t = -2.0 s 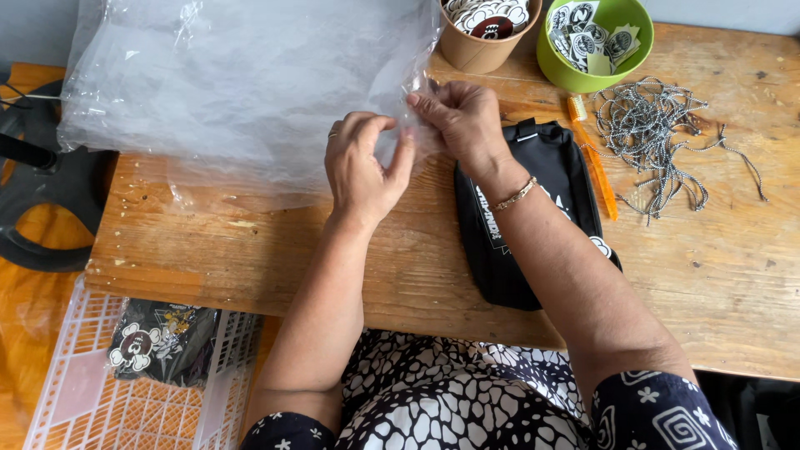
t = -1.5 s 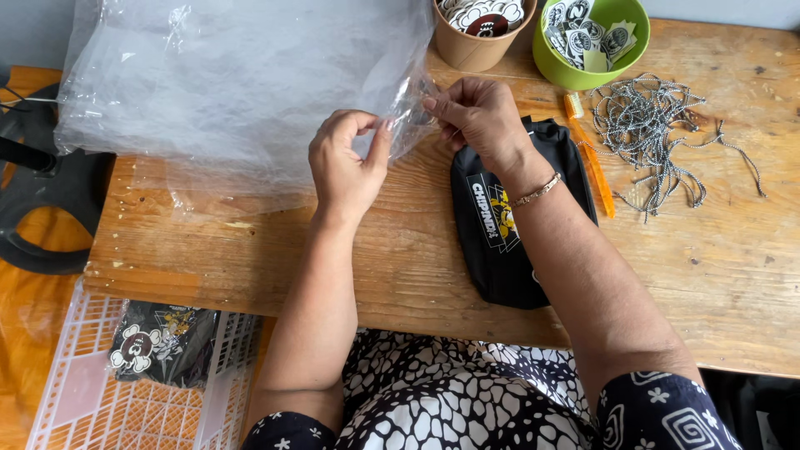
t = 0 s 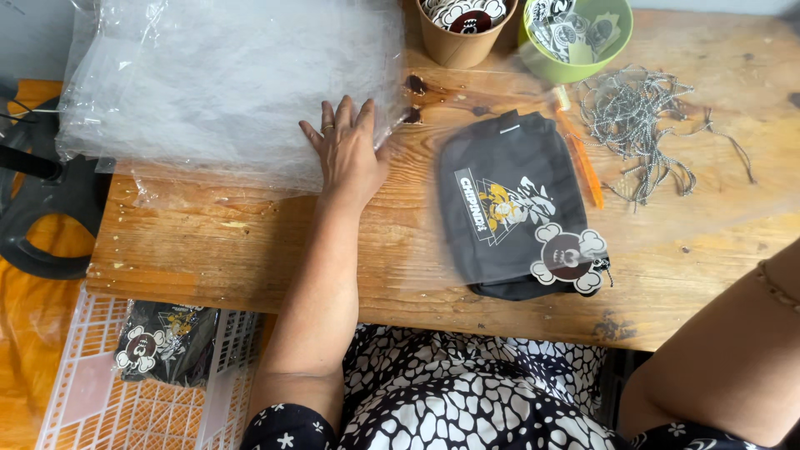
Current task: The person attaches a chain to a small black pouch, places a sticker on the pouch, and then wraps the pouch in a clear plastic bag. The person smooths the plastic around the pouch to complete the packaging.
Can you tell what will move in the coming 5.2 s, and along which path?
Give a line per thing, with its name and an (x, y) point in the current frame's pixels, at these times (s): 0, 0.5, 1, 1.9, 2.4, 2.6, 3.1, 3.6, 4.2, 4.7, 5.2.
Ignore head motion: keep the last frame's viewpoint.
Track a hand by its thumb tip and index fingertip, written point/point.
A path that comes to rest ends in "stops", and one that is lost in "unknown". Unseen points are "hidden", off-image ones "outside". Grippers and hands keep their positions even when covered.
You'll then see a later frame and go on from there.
black printed pouch with skull tag: (515, 206) (515, 206) (515, 206) (515, 206) (515, 206) (515, 206) (515, 206) (515, 206) (511, 208) (551, 212) (620, 209)
clear plastic bag: (600, 162) (628, 136) (606, 132) (454, 131) (439, 132) (440, 128) (434, 129) (429, 126) (416, 132) (409, 139) (402, 139)
orange toothbrush: (579, 148) (579, 148) (579, 148) (579, 148) (579, 148) (579, 148) (579, 148) (579, 148) (567, 138) (568, 116) (597, 132)
left hand: (389, 140)/(371, 101) (462, 295)/(505, 160) (431, 154)/(421, 165) (542, 219)/(508, 171) (486, 189)/(477, 172) (492, 179)/(451, 145) (426, 155)/(426, 153) (436, 163)/(446, 171) (428, 163)/(441, 147) (462, 175)/(457, 144) (469, 184)/(470, 122)
right hand: (782, 130)/(766, 94) outside/(785, 75) (693, 179)/(709, 146) (470, 246)/(473, 244) (483, 212)/(470, 208) (470, 218)/(452, 206) (454, 215)/(450, 196) (567, 179)/(591, 159) (546, 191)/(563, 178) (592, 194)/(587, 168) (667, 187)/(663, 160)

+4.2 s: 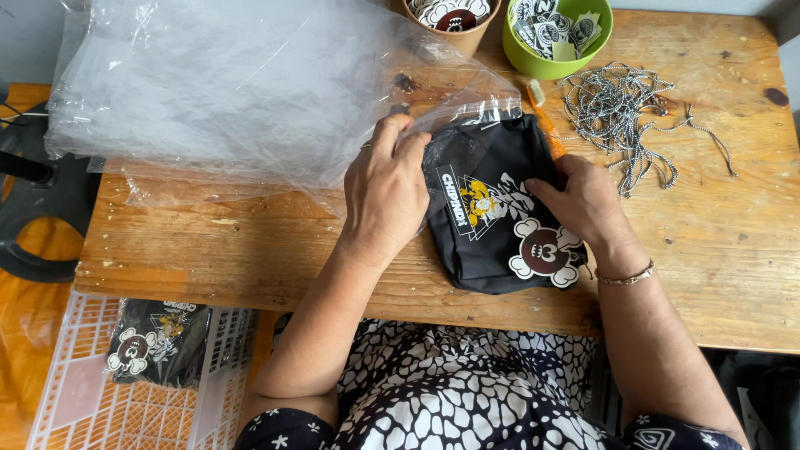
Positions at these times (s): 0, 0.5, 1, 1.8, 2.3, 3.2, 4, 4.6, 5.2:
black printed pouch with skull tag: (498, 202) (535, 205) (597, 200) (549, 239) (546, 246) (517, 225) (514, 224) (503, 210) (499, 189)
clear plastic bag: (400, 125) (394, 132) (388, 133) (390, 138) (399, 142) (389, 144) (397, 145) (403, 151) (405, 149)
orange toothbrush: (551, 132) (551, 111) (578, 127) stops
left hand: (413, 156)/(425, 140) (446, 167)/(441, 136) (454, 177)/(454, 116) (440, 182)/(458, 108) (460, 156)/(499, 137) (455, 126)/(477, 141) (466, 153)/(466, 155) (501, 178)/(490, 154) (455, 136)/(423, 124)
right hand: (532, 185)/(549, 173) (575, 187)/(570, 161) (645, 178)/(642, 151) (583, 204)/(567, 180) (585, 211)/(564, 179) (541, 187)/(523, 167) (533, 188)/(527, 163) (521, 175)/(525, 146) (534, 157)/(541, 143)

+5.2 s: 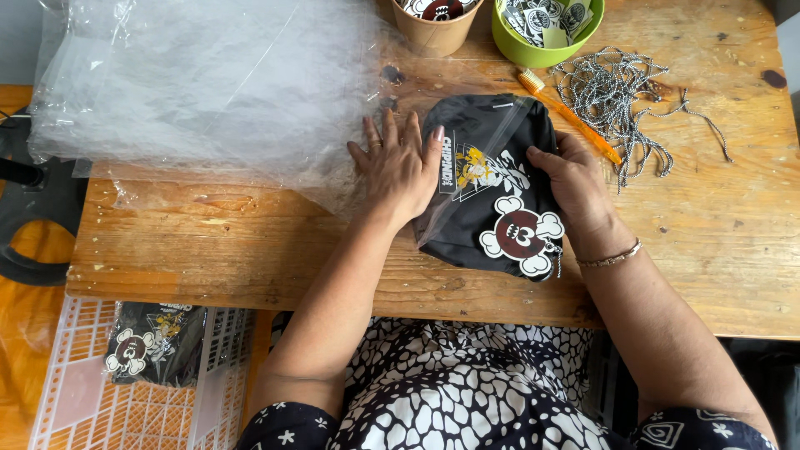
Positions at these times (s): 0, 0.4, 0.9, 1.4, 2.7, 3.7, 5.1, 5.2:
black printed pouch with skull tag: (488, 183) (488, 180) (486, 179) (491, 174) (473, 172) (441, 177) (440, 191) (440, 191)
clear plastic bag: (394, 144) (398, 146) (399, 142) (402, 136) (394, 145) (391, 152) (384, 159) (384, 159)
left hand: (443, 129)/(411, 118) (480, 197)/(456, 159) (426, 215)/(415, 202) (402, 221)/(399, 199) (488, 147)/(470, 97) (550, 131)/(522, 79) (508, 111)/(496, 127) (509, 100)/(500, 128)
right hand: (525, 149)/(532, 134) (530, 141)/(533, 133) (530, 146)/(532, 136) (544, 144)/(547, 136) (530, 160)/(525, 141) (500, 169)/(515, 141) (492, 182)/(505, 136) (491, 182)/(504, 137)

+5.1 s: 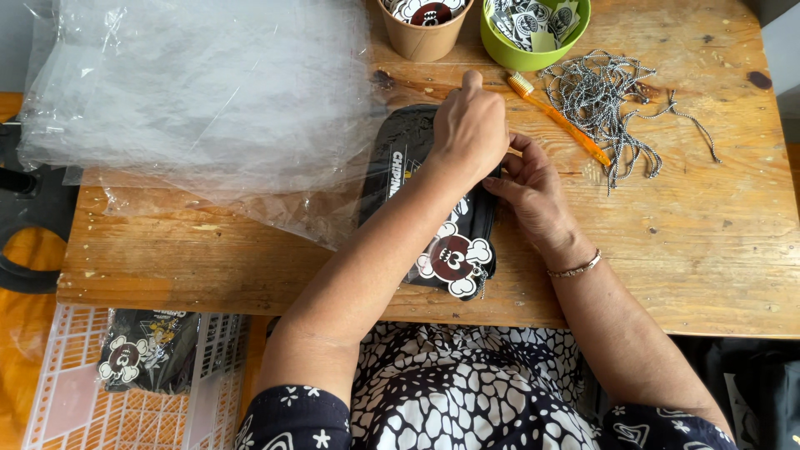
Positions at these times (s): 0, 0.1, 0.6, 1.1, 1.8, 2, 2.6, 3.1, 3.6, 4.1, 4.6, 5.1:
black printed pouch with skull tag: (431, 194) (431, 194) (429, 197) (459, 181) (461, 185) (461, 184) (466, 176) (468, 176) (464, 159) (436, 154) (423, 152) (415, 152)
clear plastic bag: (375, 162) (375, 162) (385, 163) (408, 153) (414, 154) (417, 154) (426, 154) (428, 153) (431, 146) (405, 145) (398, 142) (390, 143)
left hand: (498, 114)/(486, 130) (499, 103)/(490, 131) (516, 139)/(518, 142) (473, 220)/(437, 192) (466, 220)/(428, 172) (448, 206)/(399, 159) (488, 255)/(444, 203) (469, 234)/(440, 244) (483, 243)/(455, 252) (484, 209)/(456, 198) (514, 213)/(482, 150) (468, 222)/(468, 147)
right hand: (483, 185)/(494, 139) (481, 185)/(494, 140) (485, 175)/(511, 128) (511, 166)/(528, 128) (520, 170)/(533, 153) (510, 188)/(514, 186) (521, 164)/(524, 170) (524, 163)/(528, 169) (517, 160)/(518, 167) (494, 182)/(493, 170) (478, 186)/(475, 186) (482, 190)/(472, 171)

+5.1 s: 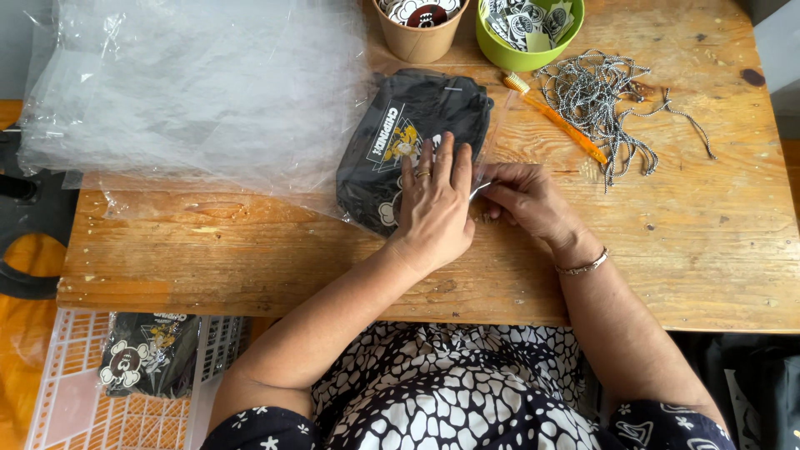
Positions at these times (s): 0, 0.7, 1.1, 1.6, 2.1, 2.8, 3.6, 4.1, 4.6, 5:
black printed pouch with skull tag: (412, 153) (400, 152) (402, 146) (416, 156) (417, 163) (416, 157) (433, 182) (425, 182) (416, 185) (415, 183)
clear plastic bag: (388, 144) (379, 139) (383, 139) (389, 142) (395, 145) (401, 146) (383, 178) stops
left hand: (466, 221)/(464, 146) (435, 179)/(441, 135) (420, 170)/(431, 118) (457, 200)/(458, 147) (462, 210)/(471, 158) (494, 181)/(490, 140) (572, 168)/(530, 110) (544, 129)/(511, 106) (498, 126)/(495, 132) (517, 101)/(510, 126)
right hand: (479, 189)/(469, 170) (479, 149)/(473, 142) (474, 135)/(473, 133) (471, 156)/(467, 163) (499, 189)/(503, 206) (487, 172)/(493, 161) (490, 181)/(497, 173) (485, 189)/(489, 187) (474, 199)/(469, 184) (471, 205)/(465, 178)

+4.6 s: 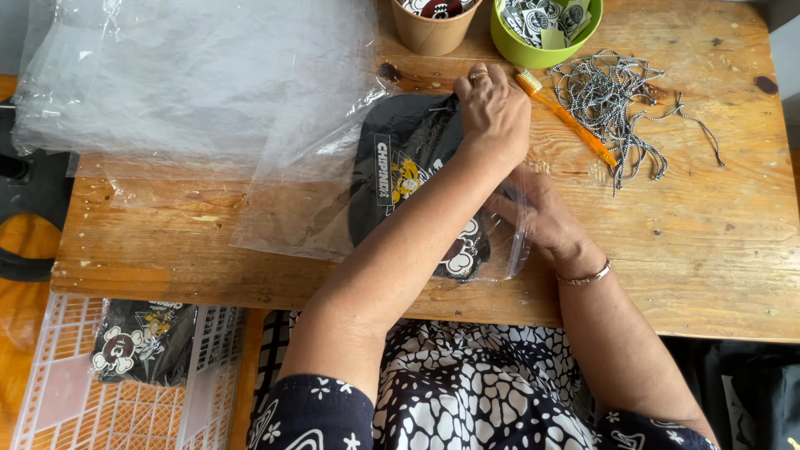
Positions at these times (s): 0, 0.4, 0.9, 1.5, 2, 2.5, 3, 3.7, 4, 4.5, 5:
black printed pouch with skull tag: (422, 181) (421, 179) (409, 177) (399, 179) (391, 172) (376, 169) (375, 169) (368, 168) (363, 164) (376, 162) (379, 160)
left hand: (508, 125)/(504, 131) (529, 100)/(520, 125) (554, 116)/(543, 120) (556, 140)/(516, 131) (556, 143)/(516, 135) (547, 151)/(512, 139) (520, 165)/(495, 149) (536, 168)/(511, 156) (538, 168)/(511, 145) (449, 186)/(456, 143) (427, 188)/(443, 165)
right hand: (482, 198)/(478, 182) (478, 204)/(473, 176) (468, 224)/(476, 169) (470, 244)/(461, 197) (477, 225)/(479, 199) (469, 226)/(470, 199) (487, 232)/(489, 208) (479, 235)/(481, 206) (447, 224)/(449, 189) (436, 229)/(438, 191) (442, 228)/(435, 191)

